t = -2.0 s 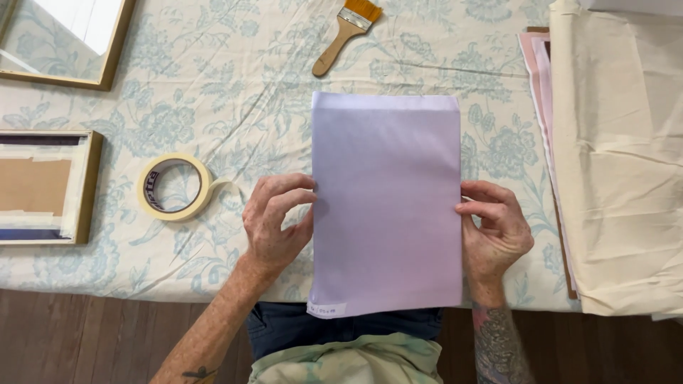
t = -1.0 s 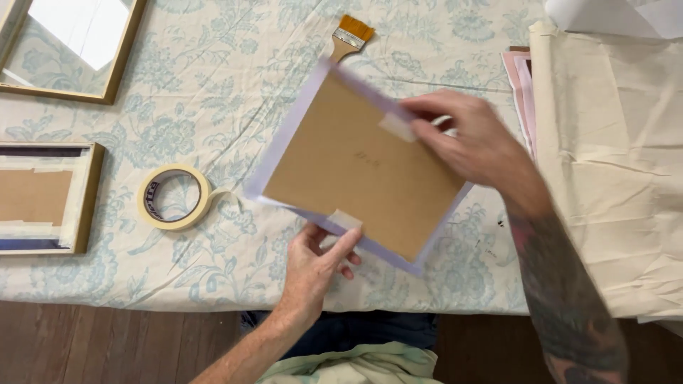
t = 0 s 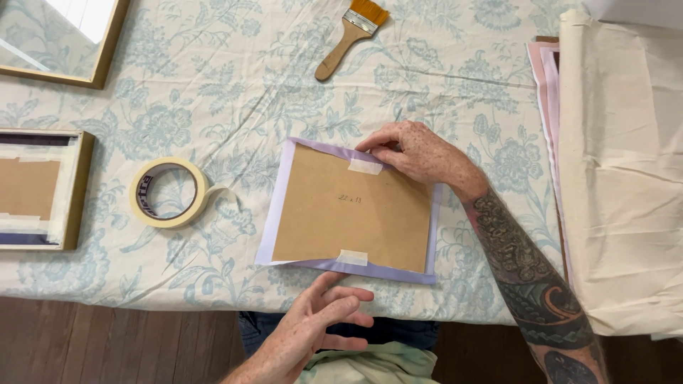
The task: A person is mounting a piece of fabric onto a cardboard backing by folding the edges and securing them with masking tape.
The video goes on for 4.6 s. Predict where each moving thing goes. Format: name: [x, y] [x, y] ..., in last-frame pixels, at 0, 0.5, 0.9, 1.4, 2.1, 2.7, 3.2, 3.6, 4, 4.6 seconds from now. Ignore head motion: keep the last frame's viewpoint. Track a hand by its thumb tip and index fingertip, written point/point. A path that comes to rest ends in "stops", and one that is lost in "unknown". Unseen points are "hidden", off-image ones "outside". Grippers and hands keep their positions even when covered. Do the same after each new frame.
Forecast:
roll of masking tape: [169, 193] [169, 193] [169, 193] [169, 193] [169, 193] [169, 193] [167, 204] [178, 201] [183, 200] hidden
short strip of masking tape: hidden hidden hidden hidden hidden hidden hidden hidden [236, 183] [216, 199]
left hand: [355, 293]/[350, 271] [361, 302]/[365, 284] [287, 170]/[295, 167] [290, 147]/[293, 151] [288, 150]/[291, 151] [210, 225]/[204, 178] [199, 217]/[215, 182] [216, 200]/[220, 179] [222, 191]/[228, 186] [201, 175]/[205, 164]
right hand: [377, 152]/[357, 152] [371, 149]/[356, 148] [371, 159]/[359, 154] [387, 179]/[378, 173] [397, 186]/[389, 177] [288, 214]/[280, 167] [222, 206]/[214, 187] [231, 185]/[217, 171] [220, 194]/[219, 180] [220, 197]/[219, 189]

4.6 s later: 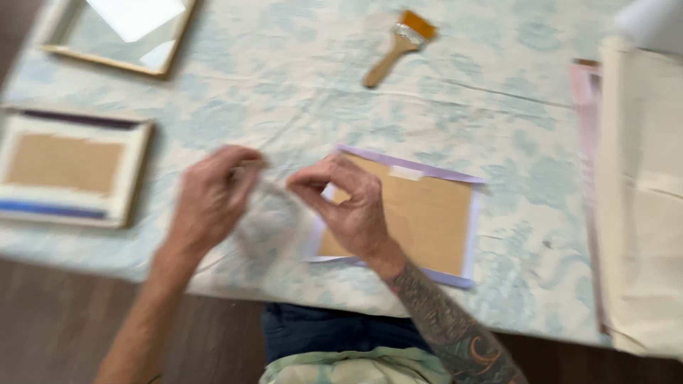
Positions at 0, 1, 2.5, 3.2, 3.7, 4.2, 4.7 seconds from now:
short strip of masking tape: [283, 188] [448, 202] [439, 171] [434, 173] stops
left hand: [259, 166]/[263, 157] [440, 195]/[428, 205] [424, 174]/[426, 174] [418, 173]/[414, 179] [413, 174]/[413, 179] [414, 171]/[413, 178] [422, 183]/[416, 177]
right hand: [286, 186]/[287, 178] [457, 204]/[448, 180] [456, 172]/[449, 171] [455, 174]/[446, 174] [454, 176]/[448, 175] [450, 178]/[446, 174] [449, 177]/[442, 172]

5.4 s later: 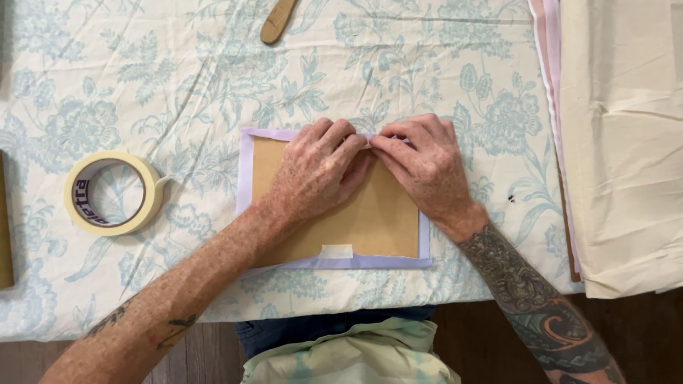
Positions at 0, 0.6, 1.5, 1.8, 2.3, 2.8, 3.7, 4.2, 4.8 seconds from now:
left hand: [366, 154]/[362, 146] [359, 151]/[356, 153] [359, 152]/[353, 156] [358, 151]/[351, 158] [355, 152]/[351, 158] [356, 173]/[357, 164] [353, 185]/[361, 163] [349, 185]/[353, 166] [352, 189]/[353, 170]
right hand: [376, 147]/[373, 141] [376, 147]/[376, 147] [379, 146]/[380, 149] [378, 146]/[380, 149] [382, 151]/[382, 154] [382, 163]/[379, 160] [391, 158]/[396, 156] [369, 155]/[391, 154] [339, 151]/[368, 150]

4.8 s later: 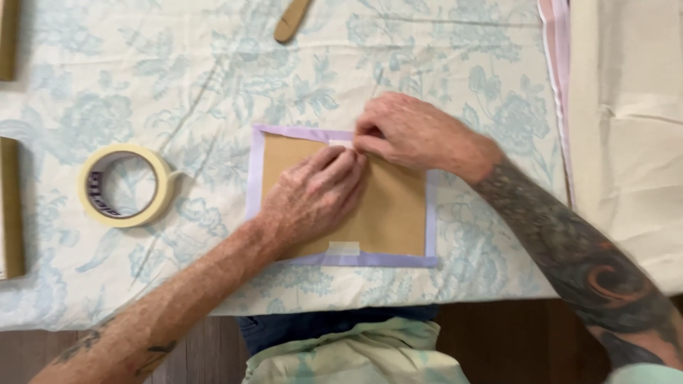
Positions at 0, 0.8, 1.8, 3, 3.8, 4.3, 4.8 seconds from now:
roll of masking tape: [126, 186] [126, 186] [125, 200] [151, 177] [160, 179] stops
short strip of masking tape: hidden hidden [182, 175] [421, 152] [426, 140] [423, 144] [418, 135]
left hand: [362, 186]/[363, 167] [177, 216]/[148, 172] [171, 186]/[179, 174] [219, 175]/[171, 123] [408, 148]/[412, 145] [398, 155]/[415, 142] [403, 134]/[412, 127]
right hand: [350, 148]/[378, 147] [238, 180]/[217, 136] [189, 179]/[174, 154] [431, 152]/[423, 120] [437, 143]/[435, 135] [432, 146]/[430, 138] [430, 139]/[426, 131]

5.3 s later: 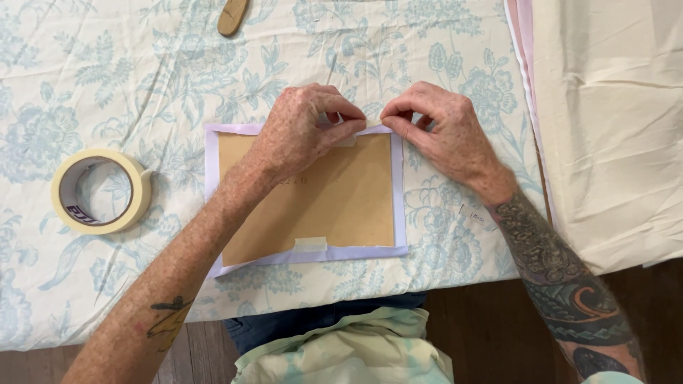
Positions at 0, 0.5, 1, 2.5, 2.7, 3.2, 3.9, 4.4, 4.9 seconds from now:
short strip of masking tape: [374, 119] [370, 123] [370, 126] [369, 124] [369, 125] [369, 129] stops
left hand: [360, 125]/[367, 118] [356, 125]/[362, 120] [355, 130]/[363, 123] [349, 127]/[354, 123] [351, 126]/[356, 123] [355, 131]/[357, 127] [353, 135]/[354, 131] [353, 139]/[351, 138] [360, 148]/[351, 140]
right hand: [386, 117]/[383, 114] [383, 118]/[381, 118] [382, 121]/[379, 119] [384, 119]/[382, 117] [384, 119]/[382, 118] [383, 125]/[381, 126] [384, 127]/[381, 128] stops

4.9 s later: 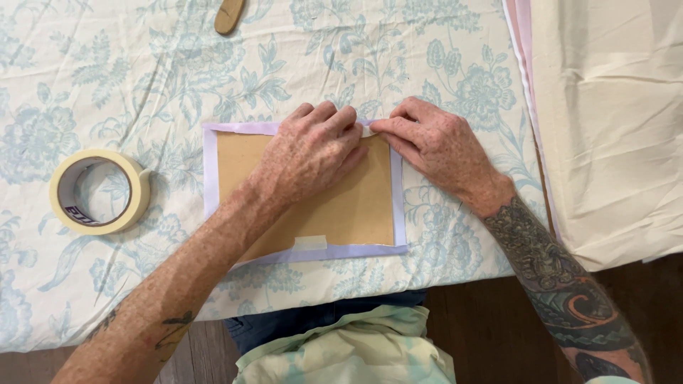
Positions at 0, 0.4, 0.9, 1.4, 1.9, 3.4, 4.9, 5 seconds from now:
left hand: [359, 145]/[351, 137] [359, 133]/[353, 132] [360, 128]/[355, 129] [360, 150]/[361, 116] [362, 147]/[358, 126] [378, 189]/[358, 133] [374, 208]/[356, 138] [380, 202]/[356, 137]
right hand: [384, 130]/[377, 127] [384, 137]/[376, 119] [376, 130]/[374, 123] [375, 126]/[372, 126] [372, 127]/[370, 130] [378, 144]/[372, 139] [395, 141]/[387, 136] [388, 129]/[393, 130]

